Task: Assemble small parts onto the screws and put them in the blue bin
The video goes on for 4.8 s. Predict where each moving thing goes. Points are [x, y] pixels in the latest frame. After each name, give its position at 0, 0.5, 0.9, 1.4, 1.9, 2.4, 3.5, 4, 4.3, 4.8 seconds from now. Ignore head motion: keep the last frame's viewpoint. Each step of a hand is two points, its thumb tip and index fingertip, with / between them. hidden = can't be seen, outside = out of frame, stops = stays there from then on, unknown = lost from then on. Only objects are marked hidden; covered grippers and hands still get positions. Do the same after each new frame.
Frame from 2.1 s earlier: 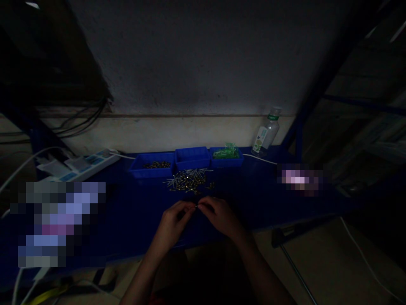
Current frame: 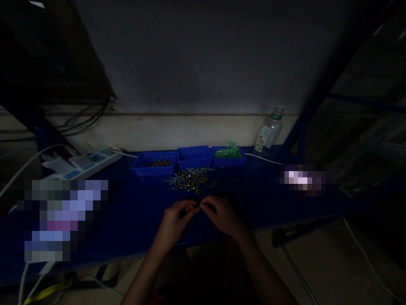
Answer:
right hand: [202, 206]/[199, 207] [200, 210]/[198, 209] [199, 210]/[197, 209] [201, 207]/[199, 207] [203, 206]/[200, 207] [200, 209]/[198, 209] [203, 205]/[201, 205] [200, 214]/[201, 218] [204, 206]/[199, 204] [202, 208]/[199, 207]

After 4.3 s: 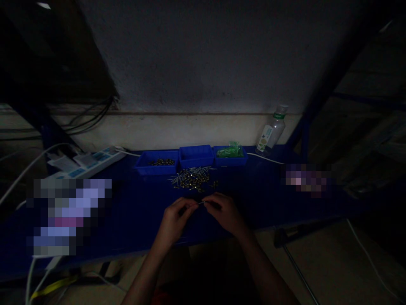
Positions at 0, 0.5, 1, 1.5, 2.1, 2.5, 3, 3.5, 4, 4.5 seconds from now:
thin silver screw: [200, 203] [200, 204] [200, 204] [190, 168] hidden hidden hidden hidden hidden hidden
thin silver screw: hidden hidden hidden hidden hidden hidden [184, 192] [197, 204] stops
left hand: [197, 206]/[198, 207] [197, 207]/[200, 207] [196, 206]/[199, 207] [188, 171]/[189, 171] [172, 186]/[175, 182] [172, 185]/[174, 185] [179, 199]/[180, 198] [192, 207]/[195, 203] [195, 210]/[196, 210] [195, 210]/[197, 210]
right hand: [205, 205]/[201, 203] [203, 207]/[201, 205] [205, 203]/[202, 202] [207, 200]/[204, 196] [207, 201]/[203, 200] [206, 202]/[203, 201] [206, 202]/[202, 200] [203, 206]/[201, 208] [201, 210]/[199, 214] [201, 208]/[199, 208]

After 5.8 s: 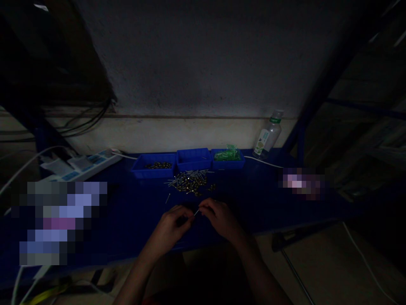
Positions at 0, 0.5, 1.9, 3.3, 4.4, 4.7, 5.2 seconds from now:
thin silver screw: [196, 213] [194, 215] [194, 217] hidden [198, 192] hidden hidden
thin silver screw: [168, 198] [168, 198] [168, 198] [168, 198] [168, 198] [168, 198] [178, 201]
left hand: [193, 218]/[195, 220] [192, 218]/[194, 218] [193, 221]/[198, 218] [194, 221]/[199, 218] [188, 211]/[189, 202] [185, 211]/[189, 208] [171, 199]/[171, 203]
right hand: [201, 209]/[199, 209] [197, 217]/[196, 217] [196, 218]/[194, 220] [198, 219]/[198, 222] [202, 191]/[201, 193] [200, 161]/[202, 158] [207, 205]/[205, 201]

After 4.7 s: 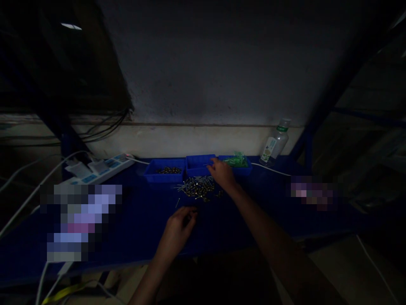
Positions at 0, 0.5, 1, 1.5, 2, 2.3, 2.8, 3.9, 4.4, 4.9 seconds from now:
thin silver screw: [178, 202] [188, 206] [199, 209] [211, 213] [210, 214] [211, 217] [211, 217] [207, 206] [208, 209] hidden
left hand: [196, 214]/[199, 212] [182, 202]/[182, 206] [206, 216]/[209, 217] [208, 216]/[208, 217] [206, 216]/[208, 217] [209, 220]/[212, 222] [207, 218]/[209, 218] [206, 210]/[205, 204] [207, 214]/[208, 213] [207, 217]/[209, 216]
right hand: [209, 166]/[211, 163] [216, 210]/[214, 206] [212, 217]/[211, 217] [215, 214]/[212, 213] [215, 216]/[212, 215] [216, 217]/[213, 215] [215, 220]/[213, 219] [211, 208]/[210, 208] [210, 213]/[208, 213] [207, 214]/[209, 217]

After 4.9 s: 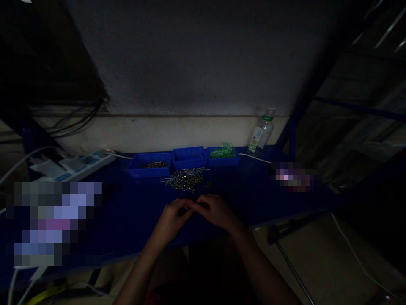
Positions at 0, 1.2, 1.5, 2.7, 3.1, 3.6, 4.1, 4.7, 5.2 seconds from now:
left hand: [194, 209]/[196, 208] [190, 204]/[195, 205] [192, 204]/[196, 203] [189, 203]/[191, 200] [193, 206]/[195, 204] [192, 206]/[195, 205] [190, 206]/[191, 204] [193, 208]/[196, 206] [194, 206]/[195, 204]
right hand: [194, 206]/[196, 209] [196, 205]/[193, 204] [197, 204]/[196, 201] [202, 199]/[197, 192] [198, 202]/[197, 203] [195, 206]/[193, 206] [195, 203]/[195, 207] [197, 204]/[195, 207] [198, 204]/[195, 204]

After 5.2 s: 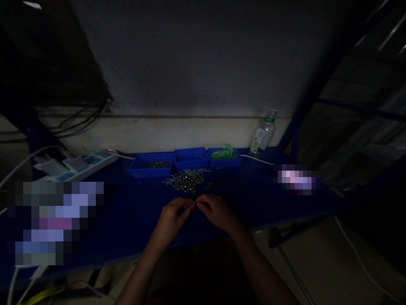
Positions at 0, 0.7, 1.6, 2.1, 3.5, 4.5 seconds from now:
left hand: [194, 207]/[196, 205] [192, 208]/[195, 207] [174, 197]/[176, 194] [191, 208]/[194, 208] [190, 208]/[193, 209] [191, 208]/[191, 208]
right hand: [199, 204]/[195, 205] [202, 199]/[199, 199] [207, 194]/[204, 193] [197, 207]/[194, 206] stops

